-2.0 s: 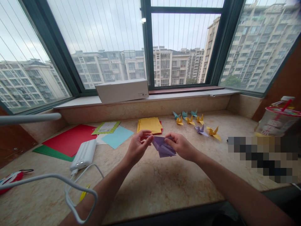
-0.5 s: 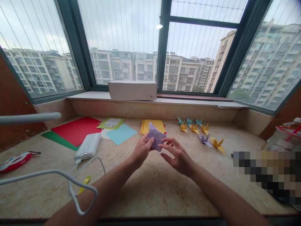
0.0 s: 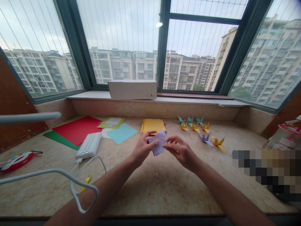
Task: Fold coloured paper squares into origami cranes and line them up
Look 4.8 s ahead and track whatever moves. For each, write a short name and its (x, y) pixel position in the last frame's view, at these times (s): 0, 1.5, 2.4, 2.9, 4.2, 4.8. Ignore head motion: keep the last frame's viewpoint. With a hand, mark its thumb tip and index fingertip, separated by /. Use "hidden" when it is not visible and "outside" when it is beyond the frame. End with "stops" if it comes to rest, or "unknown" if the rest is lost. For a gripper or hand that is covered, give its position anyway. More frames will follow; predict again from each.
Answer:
purple folded origami paper: (158, 142) (167, 140) (168, 147) (169, 146) (164, 134) (165, 137)
left hand: (161, 141)/(157, 133) (163, 141)/(166, 140) (164, 142)/(167, 140) (164, 144)/(165, 146) (167, 144)/(169, 145) (164, 141)/(168, 148)
right hand: (168, 149)/(161, 146) (168, 142)/(170, 137) (172, 146)/(168, 147) (170, 146)/(169, 139) (170, 148)/(161, 143) (170, 141)/(172, 132)

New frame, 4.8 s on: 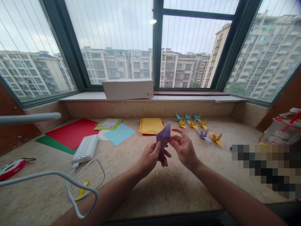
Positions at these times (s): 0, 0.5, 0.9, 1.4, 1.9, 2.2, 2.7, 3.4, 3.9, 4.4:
purple folded origami paper: (164, 136) (166, 135) (173, 139) (168, 135) (165, 138) (160, 137) (161, 139) (162, 139) (166, 143) (166, 148)
left hand: (163, 140)/(167, 147) (165, 142)/(166, 148) (170, 147)/(170, 156) (166, 143)/(166, 153) (167, 143)/(166, 146) (158, 138)/(163, 139) (161, 139)/(164, 144) (166, 144)/(167, 141) (167, 147)/(169, 141) (164, 141)/(171, 142)
right hand: (169, 140)/(170, 130) (168, 139)/(165, 137) (166, 141)/(163, 144) (165, 145)/(166, 130) (170, 139)/(167, 133) (169, 144)/(161, 140) (166, 150)/(158, 149) (168, 140)/(168, 142) (168, 142)/(169, 136) (171, 139)/(173, 137)

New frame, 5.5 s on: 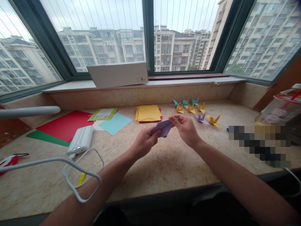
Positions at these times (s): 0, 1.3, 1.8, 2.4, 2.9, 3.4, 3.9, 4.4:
left hand: (164, 131)/(166, 135) (162, 128)/(161, 131) (163, 129)/(163, 130) (159, 126)/(160, 130) (160, 128)/(162, 129) (159, 130)/(160, 121) (157, 127)/(160, 126) (156, 127)/(160, 126)

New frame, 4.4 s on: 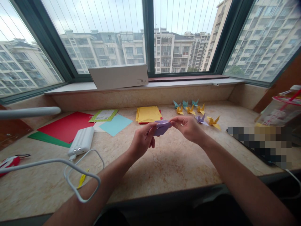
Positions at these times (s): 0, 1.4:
right hand: (170, 122)/(167, 123) (171, 128)/(171, 128)

